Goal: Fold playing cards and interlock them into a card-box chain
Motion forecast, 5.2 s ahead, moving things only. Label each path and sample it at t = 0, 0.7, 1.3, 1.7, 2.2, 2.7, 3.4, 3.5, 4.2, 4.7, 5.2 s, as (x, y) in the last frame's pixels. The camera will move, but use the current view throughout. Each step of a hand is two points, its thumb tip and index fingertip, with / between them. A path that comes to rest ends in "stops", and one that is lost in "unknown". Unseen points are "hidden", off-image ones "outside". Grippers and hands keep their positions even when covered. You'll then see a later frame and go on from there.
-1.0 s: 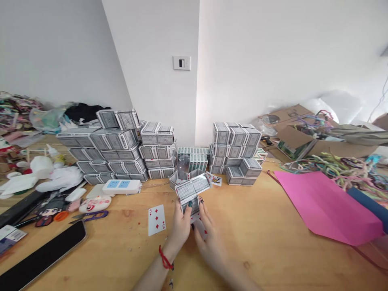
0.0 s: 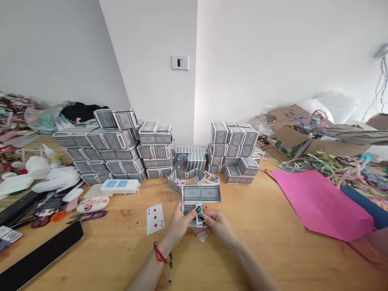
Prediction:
interlocked folded playing-card piece: (199, 200) (200, 204) (198, 202) (185, 192) (182, 191) (182, 191) (187, 194) (187, 195) (188, 202) (189, 204) (191, 206)
two of diamonds playing card: (201, 232) (201, 232) (201, 232) (198, 225) (199, 222) (208, 203) (205, 204) (205, 204) (203, 209) stops
left hand: (198, 208)/(196, 200) (202, 212)/(194, 202) (200, 209)/(194, 203) (182, 196)/(184, 191) (186, 198)/(185, 191) (185, 198)/(179, 188) (185, 200)/(172, 184) (185, 200)/(172, 185) (181, 199)/(171, 192) (184, 200)/(179, 191) (186, 202)/(182, 194)
right hand: (202, 216)/(195, 222) (196, 220)/(195, 232) (196, 217)/(196, 228) (198, 228)/(199, 210) (205, 233)/(202, 216) (209, 207)/(209, 212) (208, 206)/(207, 214) (207, 207)/(207, 215) (206, 210)/(207, 219) stops

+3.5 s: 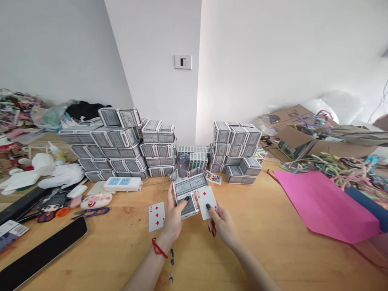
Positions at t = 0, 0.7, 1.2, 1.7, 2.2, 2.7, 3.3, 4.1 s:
interlocked folded playing-card piece: (189, 193) (189, 201) (191, 203) (193, 205) (197, 208) (207, 209) (207, 220) (209, 224)
two of diamonds playing card: (207, 202) (205, 207) (205, 209) (206, 210) (209, 211) (219, 202) (212, 207) (213, 210)
left hand: (186, 198)/(174, 183) (183, 197)/(173, 190) (185, 198)/(180, 189) (188, 200)/(184, 192) (191, 203)/(188, 195) (191, 200)/(192, 199) (196, 208)/(201, 203) (197, 212)/(200, 208)
right hand: (209, 205)/(208, 213) (207, 209)/(208, 218) (207, 209)/(208, 217) (207, 208)/(209, 218) (207, 208)/(209, 216) (219, 200)/(218, 203) (213, 205)/(209, 208) (212, 207)/(215, 216)

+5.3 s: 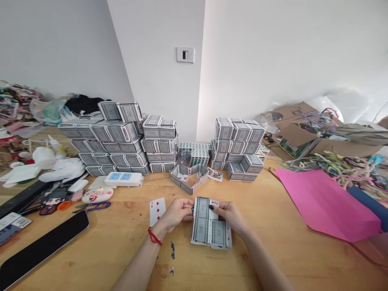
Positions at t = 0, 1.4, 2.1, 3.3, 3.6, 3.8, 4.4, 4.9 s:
interlocked folded playing-card piece: (210, 224) (203, 187) (208, 192) (207, 191) (207, 192) (205, 193) (204, 195) (200, 194)
two of diamonds playing card: (214, 209) (196, 179) (197, 196) (202, 202) (206, 209) (204, 210) (203, 213) hidden
left hand: (199, 210)/(201, 207) (192, 196)/(189, 193) (199, 201)/(199, 191) (199, 199)/(206, 201) (202, 203)/(208, 207) (202, 203)/(207, 205) (202, 204)/(205, 204) (201, 202)/(200, 207)

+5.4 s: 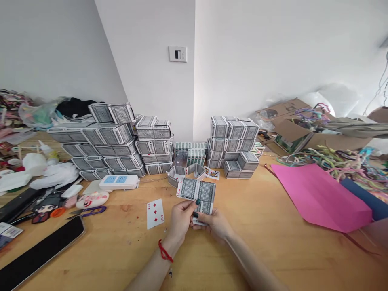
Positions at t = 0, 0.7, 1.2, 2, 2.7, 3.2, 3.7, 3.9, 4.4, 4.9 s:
interlocked folded playing-card piece: (199, 196) (199, 194) (198, 193) (200, 191) (202, 208) (199, 210) (187, 202) (184, 199) (179, 195) (174, 192)
black-suit face playing card: (212, 174) (212, 174) (212, 174) (212, 174) (212, 174) (212, 174) (212, 174) (212, 174) (210, 177) (211, 184)
left hand: (199, 201)/(198, 211) (201, 205)/(201, 208) (195, 205)/(196, 214) (196, 201)/(198, 196) (191, 202)/(198, 195) (196, 206)/(203, 199) unknown
right hand: (198, 214)/(194, 215) (195, 213)/(195, 215) (200, 208)/(198, 209) (198, 210)/(195, 210) (213, 197)/(210, 198) unknown

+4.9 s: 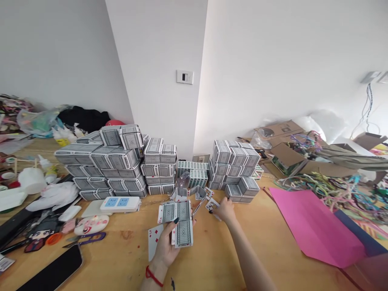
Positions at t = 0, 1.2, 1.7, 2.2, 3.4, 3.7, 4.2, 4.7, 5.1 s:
black-suit face playing card: (213, 207) (204, 226) (204, 226) (202, 231) (199, 235) stops
left hand: (179, 221)/(180, 207) (182, 222)/(179, 214) (183, 222)/(180, 215) (182, 222)/(180, 213) (183, 223)/(181, 216) (183, 224)/(181, 215) (183, 224)/(181, 214) (185, 224)/(183, 216) (186, 225)/(186, 219)
right hand: (214, 211)/(220, 203) (208, 228)/(205, 229) (208, 229)/(205, 229) (204, 231)/(202, 234) (204, 236)/(204, 241) stops

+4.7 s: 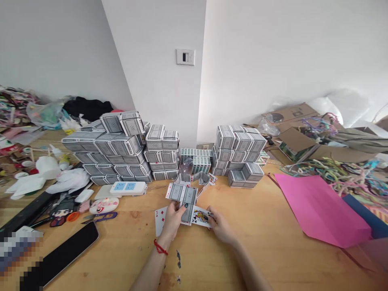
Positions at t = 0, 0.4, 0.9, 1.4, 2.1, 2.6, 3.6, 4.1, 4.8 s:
interlocked folded playing-card piece: (184, 200) (185, 200) (185, 201) (187, 202) (190, 203) (190, 202) (190, 202) (192, 202) (194, 203)
left hand: (187, 205)/(186, 198) (189, 206)/(189, 201) (192, 210)/(192, 203) (194, 210)/(194, 205) (198, 213)/(198, 209) (198, 211)/(197, 205) (196, 210)/(197, 206) (199, 211)/(199, 207) (204, 216)/(204, 211)
right hand: (205, 216)/(207, 220) (206, 216)/(207, 220) (205, 216)/(208, 221) (205, 216)/(207, 221) (204, 217)/(206, 220) (205, 214)/(204, 213) (205, 211)/(205, 219) (210, 220)/(206, 223) (202, 223)/(199, 231)

